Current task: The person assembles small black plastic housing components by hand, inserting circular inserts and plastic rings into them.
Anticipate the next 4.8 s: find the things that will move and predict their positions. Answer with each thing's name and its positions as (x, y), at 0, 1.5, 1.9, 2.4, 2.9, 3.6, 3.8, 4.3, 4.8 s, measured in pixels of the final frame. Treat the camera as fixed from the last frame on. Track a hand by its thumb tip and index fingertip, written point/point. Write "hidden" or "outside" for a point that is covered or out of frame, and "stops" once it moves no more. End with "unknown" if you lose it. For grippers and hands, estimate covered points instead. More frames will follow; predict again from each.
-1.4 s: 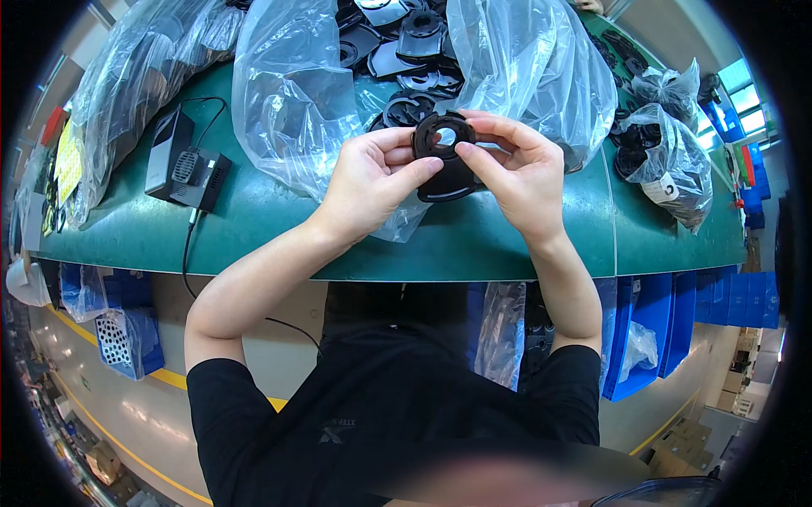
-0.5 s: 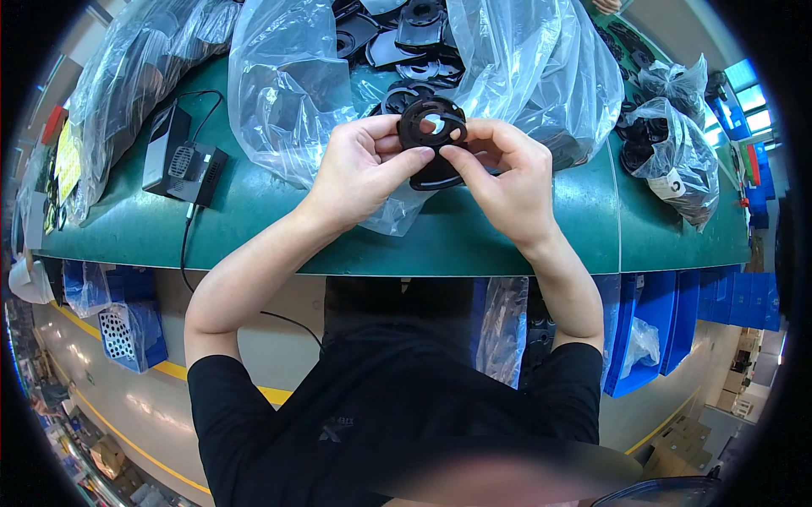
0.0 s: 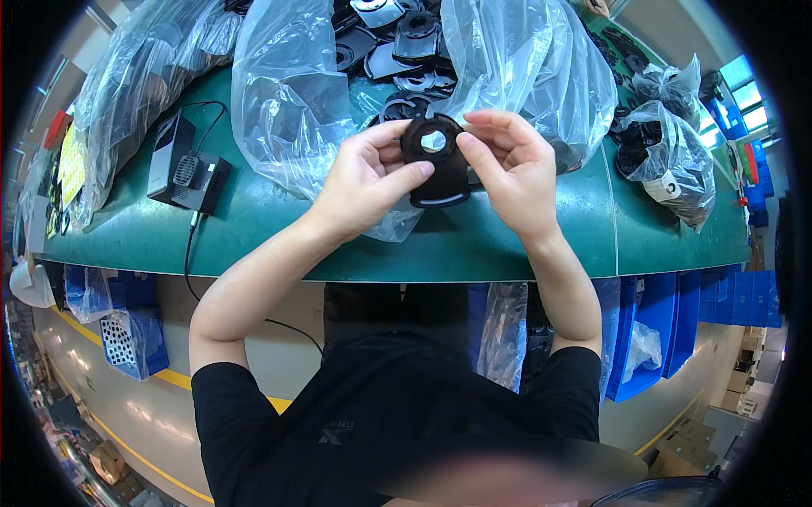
black plastic housing with ring: (436, 162) (420, 200) (446, 193) (443, 157) (445, 159) (450, 194) (448, 191) (485, 312) (538, 346)
left hand: (430, 167)/(434, 135) (419, 155)/(434, 148) (436, 168)/(447, 163) (425, 157)/(436, 131) (429, 160)/(439, 135) (424, 151)/(444, 161) (420, 149)/(443, 160) (414, 167)/(441, 159) (384, 144)/(412, 132)
right hand: (465, 139)/(468, 114) (444, 159)/(432, 156) (460, 143)/(450, 149) (450, 155)/(445, 131) (449, 151)/(441, 135) (463, 141)/(450, 138) (462, 146)/(450, 138) (502, 305)/(494, 289) (551, 349)/(551, 349)

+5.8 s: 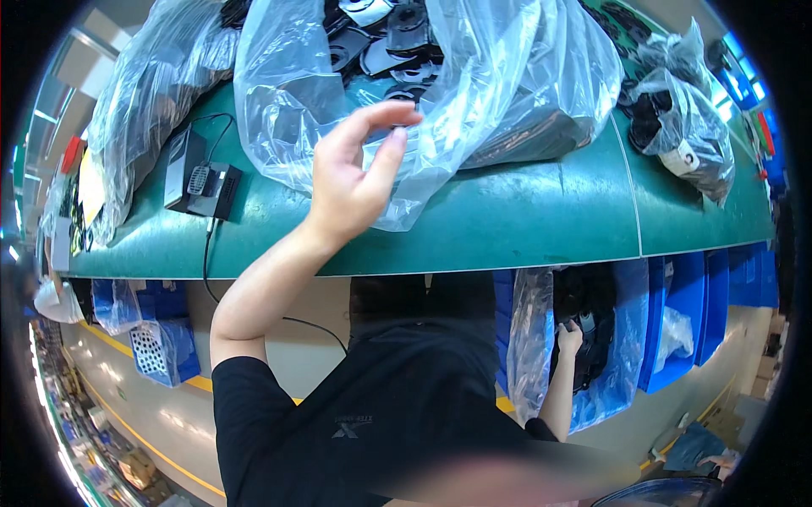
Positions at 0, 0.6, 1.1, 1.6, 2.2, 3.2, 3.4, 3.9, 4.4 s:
black plastic housing: hidden (399, 107) (399, 107) (400, 113) (378, 106) (456, 162) (429, 226) (444, 203) (445, 206)
left hand: (400, 133)/(408, 107) (387, 108)/(381, 85) (376, 100)/(368, 82) (398, 132)/(388, 86) (364, 97)/(364, 69) (394, 139)/(417, 92) (435, 170)/(457, 147) (440, 168)/(443, 155) (438, 172)/(442, 155)
right hand: (562, 325)/(572, 320) (539, 309)/(544, 296) (533, 320)/(532, 295) (522, 319)/(520, 292) (507, 320)/(503, 295) (476, 184)/(472, 166) (490, 212)/(473, 200) (621, 124)/(624, 115) (628, 110)/(627, 111)

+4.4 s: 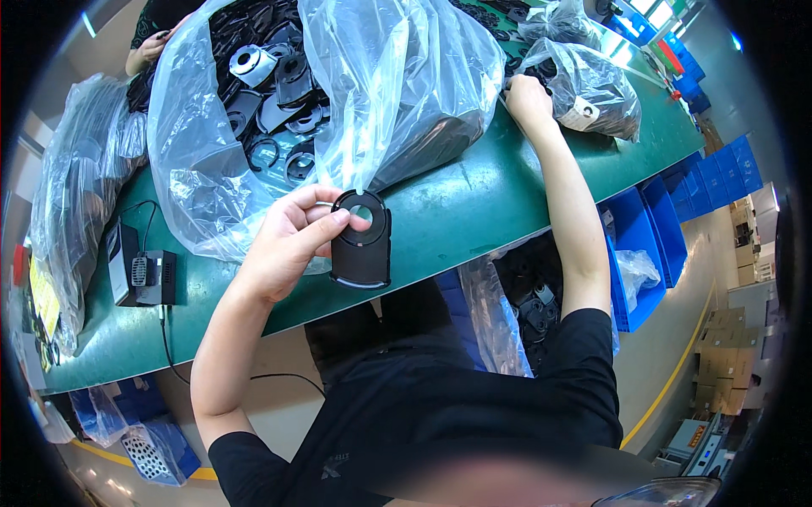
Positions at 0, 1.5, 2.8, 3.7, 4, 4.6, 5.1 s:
black plastic housing: (360, 240) (364, 221) (386, 265) (350, 205) (353, 207) (366, 211) (368, 215)
black circular insert: hidden (356, 201) (391, 245) (339, 183) (342, 186) (357, 189) hidden
black plastic C-ring: (301, 166) (301, 166) (284, 152) (429, 213) (429, 210) (355, 186) (359, 187)
left hand: (344, 211)/(344, 194) (351, 205)/(357, 184) (385, 261)/(400, 231) (331, 186)/(342, 172) (335, 188)/(345, 172) (339, 200)/(356, 173) (347, 204)/(361, 175)
right hand: (515, 89)/(516, 90) (381, 188)/(379, 168) (295, 168)/(298, 160) (438, 221)/(441, 193) (425, 227)/(424, 184) (362, 212)/(357, 158) (367, 214)/(359, 168)

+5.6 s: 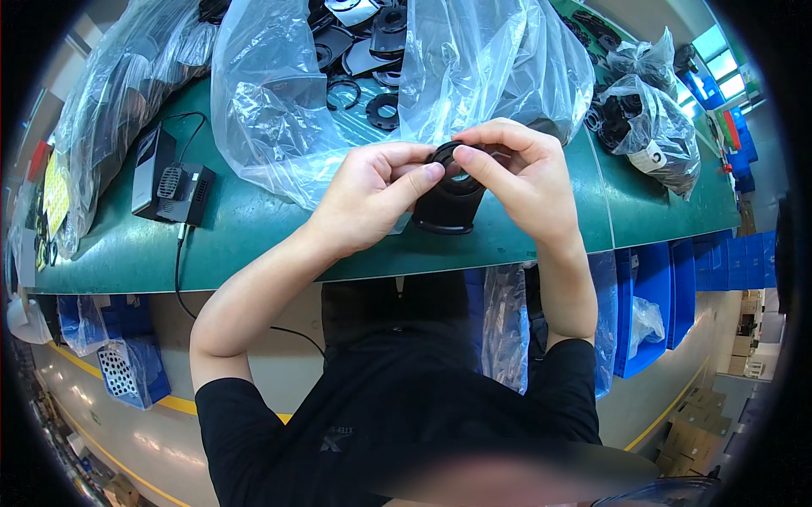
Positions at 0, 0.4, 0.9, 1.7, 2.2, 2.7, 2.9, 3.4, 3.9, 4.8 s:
black plastic housing: (449, 193) (446, 203) (445, 170) (440, 172) (440, 181) (424, 209) (420, 212) (427, 214) (446, 191) (453, 180)
black plastic C-ring: (455, 166) (454, 175) (446, 144) (441, 148) (437, 156) hidden hidden hidden hidden hidden
left hand: (436, 169)/(448, 153) (434, 170)/(449, 171) (436, 166)/(438, 139) (434, 178)/(436, 144) (439, 181)/(444, 145) (429, 167)/(435, 154) (421, 168)/(427, 159) (423, 165)/(431, 160) (432, 163)/(443, 144) (442, 174)/(453, 158)
right hand: (462, 154)/(457, 138) (451, 156)/(445, 147) (459, 175)/(471, 121) (457, 171)/(465, 133) (468, 159)/(471, 142) (450, 179)/(454, 150) (446, 176)/(447, 148) (442, 169)/(435, 158) (464, 149)/(451, 149) (468, 151)/(473, 122)

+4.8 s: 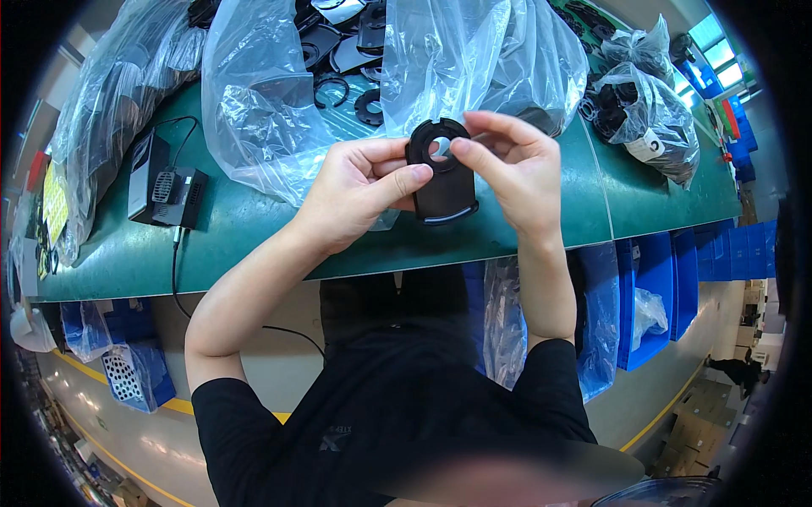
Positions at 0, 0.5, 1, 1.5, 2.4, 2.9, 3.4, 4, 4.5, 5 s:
black plastic housing: (443, 174) (442, 173) (447, 179) (444, 189) (548, 316) hidden hidden hidden hidden hidden
black plastic housing: (370, 108) (370, 108) (370, 108) (370, 108) hidden hidden hidden (357, 101) (392, 123) (426, 169)
left hand: (430, 168)/(441, 152) (432, 169)/(440, 145) (429, 161)/(443, 154) (421, 158)/(441, 163) (378, 144)/(406, 133) (430, 197)/(443, 181) (374, 130)/(377, 99) (347, 104)/(341, 96) (350, 93)/(355, 93) (408, 163)/(418, 155)
right hand: (457, 143)/(461, 114) (457, 138)/(463, 119) (470, 147)/(456, 139) (473, 166)/(459, 155) (553, 324)/(551, 324) (547, 299)/(552, 292) (493, 276)/(494, 268) (494, 285)/(491, 275) (443, 151)/(449, 105) (430, 64)/(417, 76)

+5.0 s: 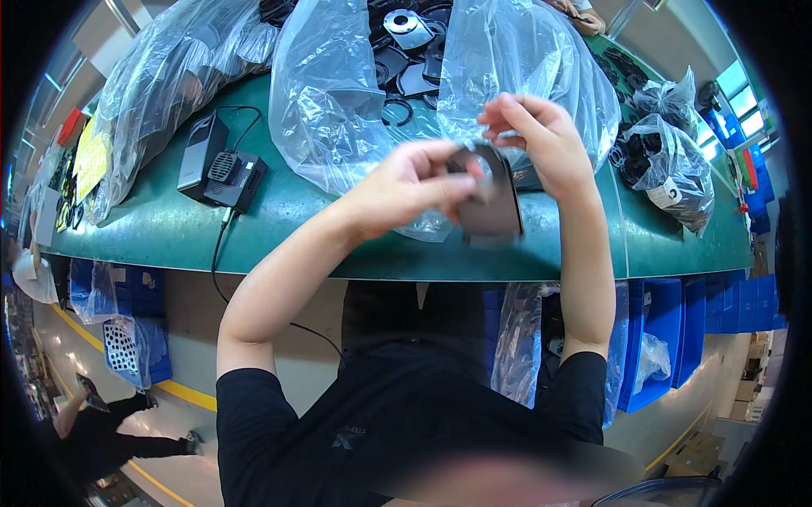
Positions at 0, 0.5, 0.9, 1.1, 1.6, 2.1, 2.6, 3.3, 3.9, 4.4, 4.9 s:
black plastic housing: (486, 193) (486, 242) (490, 233) (473, 210) (466, 191) (467, 192) (475, 197) (482, 208) (488, 214) (485, 207) (483, 202)
black plastic C-ring: (397, 112) (399, 113) (496, 114) (547, 206) (557, 223) (557, 223) (557, 223) (557, 223) (554, 221) (551, 219) (517, 232)
black circular insert: hidden hidden hidden hidden hidden hidden (612, 161) (481, 184) (488, 192) (482, 184) (480, 181)
left hand: (472, 186)/(478, 181) (483, 231)/(491, 219) (487, 214)/(496, 204) (471, 184)/(476, 179) (452, 158)/(461, 159) (453, 158)/(464, 159) (462, 165)/(473, 164) (477, 187)/(486, 181) (485, 192)/(492, 181) (477, 183)/(482, 175) (474, 178)/(479, 172)
right hand: (498, 104)/(483, 111) (411, 121)/(408, 118) (518, 131)/(516, 125) (560, 226)/(562, 220) (598, 194)/(601, 188) (605, 154)/(612, 159) (622, 172)/(617, 168) (490, 223)/(491, 193) (516, 192)/(511, 177) (557, 236)/(558, 230) (538, 224)/(543, 216)

